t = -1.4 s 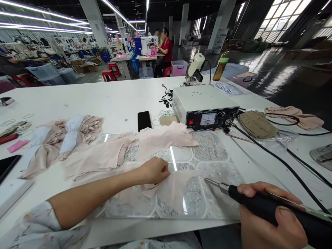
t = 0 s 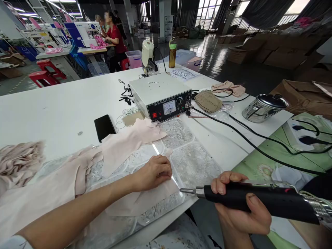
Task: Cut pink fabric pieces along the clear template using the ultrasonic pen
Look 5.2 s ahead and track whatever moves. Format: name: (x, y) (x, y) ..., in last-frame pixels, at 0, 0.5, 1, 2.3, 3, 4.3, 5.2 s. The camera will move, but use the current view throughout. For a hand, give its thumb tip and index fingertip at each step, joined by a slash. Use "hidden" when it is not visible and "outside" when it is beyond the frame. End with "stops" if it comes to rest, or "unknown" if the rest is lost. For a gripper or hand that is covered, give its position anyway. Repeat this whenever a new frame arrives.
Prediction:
black ultrasonic cutting pen: (257, 199) (253, 201) (250, 202) (238, 200) (238, 204) (239, 203) (236, 201)
pink fabric piece: (148, 194) (143, 201) (139, 200) (140, 203) stops
left hand: (173, 175)/(170, 179) (170, 189)/(176, 192) (171, 190)/(172, 190) (170, 191)/(170, 190) (170, 192)/(171, 190) (169, 192)/(170, 191) (167, 191)/(171, 188)
right hand: (250, 193)/(235, 181) (247, 199)/(233, 184) (248, 202)/(232, 185) (245, 202)/(231, 190) (242, 204)/(228, 194) (242, 204)/(228, 195) (239, 199)/(226, 193)

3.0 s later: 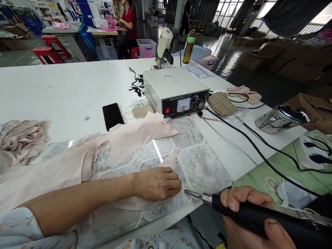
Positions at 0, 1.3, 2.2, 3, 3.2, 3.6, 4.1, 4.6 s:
black ultrasonic cutting pen: (267, 219) (268, 217) (264, 214) (257, 203) (257, 201) (251, 195) (257, 208) (275, 221)
pink fabric piece: (146, 199) (147, 198) (146, 198) (146, 198) (146, 198) (145, 197) (144, 199) (161, 203)
left hand: (179, 191)/(179, 189) (178, 190)/(178, 190) (176, 190)/(179, 187) (176, 189)/(178, 187) (175, 188)/(178, 186) (174, 188)/(178, 185) (171, 188)/(177, 185) (170, 198)/(178, 194)
right hand: (272, 219)/(253, 205) (272, 219)/(253, 206) (269, 213)/(251, 203) (250, 199)/(237, 192) (248, 198)/(236, 188) (239, 191)/(228, 183) (256, 204)/(240, 197) (267, 217)/(247, 206)

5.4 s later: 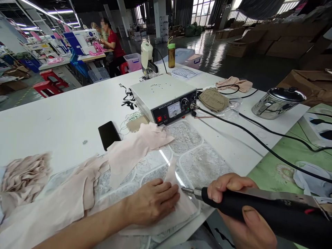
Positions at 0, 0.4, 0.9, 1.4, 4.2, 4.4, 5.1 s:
black ultrasonic cutting pen: (258, 207) (250, 203) (258, 221) (256, 229) hidden (225, 193) (225, 183)
left hand: (176, 207)/(180, 197) (176, 206)/(180, 196) (174, 204)/(180, 199) (174, 196)/(180, 193) (179, 198)/(169, 193) stops
right hand: (250, 206)/(233, 192) (236, 197)/(226, 192) (250, 216)/(235, 206) (255, 234)/(237, 217) unknown

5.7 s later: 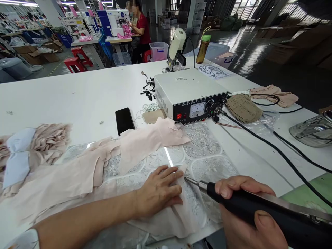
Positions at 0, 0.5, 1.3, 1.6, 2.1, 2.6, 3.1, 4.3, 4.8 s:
black ultrasonic cutting pen: (263, 212) (265, 212) (263, 210) (263, 210) (269, 211) (270, 211) (268, 205) (270, 212) (274, 214)
right hand: (258, 207)/(246, 191) (259, 208)/(247, 191) (254, 207)/(244, 190) (255, 205)/(244, 188) (261, 207)/(248, 190) (261, 206)/(249, 188) (253, 199)/(245, 184) (259, 209)/(246, 191) (263, 210)/(249, 196)

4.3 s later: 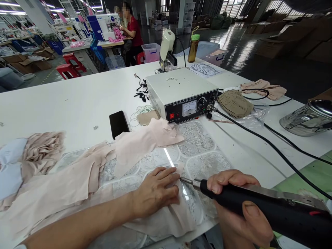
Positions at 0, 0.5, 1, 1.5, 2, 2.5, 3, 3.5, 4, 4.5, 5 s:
black ultrasonic cutting pen: (256, 203) (258, 205) (265, 222) (260, 213) (257, 209) (260, 213) (260, 213) (260, 218) (276, 224) (254, 209) (250, 209)
pink fabric piece: (165, 214) (163, 214) (163, 216) (164, 216) (163, 215) (164, 216) (165, 217) (165, 217) (163, 213) (170, 205) (171, 202)
left hand: (182, 200)/(173, 194) (182, 200)/(173, 194) (182, 203)/(173, 195) (182, 203)/(172, 195) (183, 203)/(172, 195) (183, 202)/(172, 195) (183, 203)/(173, 195) (182, 203)/(173, 195) (169, 202)/(168, 188) (147, 209)/(145, 213) (141, 227)/(140, 224)
right hand: (246, 201)/(234, 185) (249, 202)/(236, 189) (264, 223)/(244, 205) (255, 212)/(240, 195) (247, 205)/(235, 194) (252, 212)/(236, 198) (253, 213)/(237, 199) (253, 219)/(236, 206) (281, 220)/(264, 201) (261, 213)/(248, 190) unknown

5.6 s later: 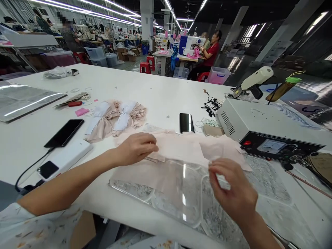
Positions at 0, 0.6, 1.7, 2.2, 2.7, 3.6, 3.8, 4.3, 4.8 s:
pink fabric piece: (189, 149) (209, 145) stops
pink fabric piece: (153, 176) (158, 174) (201, 166) (194, 160) (192, 173) (181, 192) (181, 192) (179, 194) (179, 195)
left hand: (155, 150)/(156, 155) (133, 176)/(136, 178) (183, 163)/(185, 167) (183, 181)/(193, 174) (176, 196)/(190, 191) (203, 195)/(219, 194) (215, 201)/(226, 201) (213, 200)/(222, 196) (213, 201)/(220, 197)
right hand: (208, 175)/(205, 173) (179, 201)/(172, 198) (224, 177)/(219, 175) (225, 183)/(219, 170) (221, 202)/(215, 185) (259, 214)/(244, 193) (284, 247)/(269, 230) (237, 205)/(228, 181) (253, 209)/(242, 190)

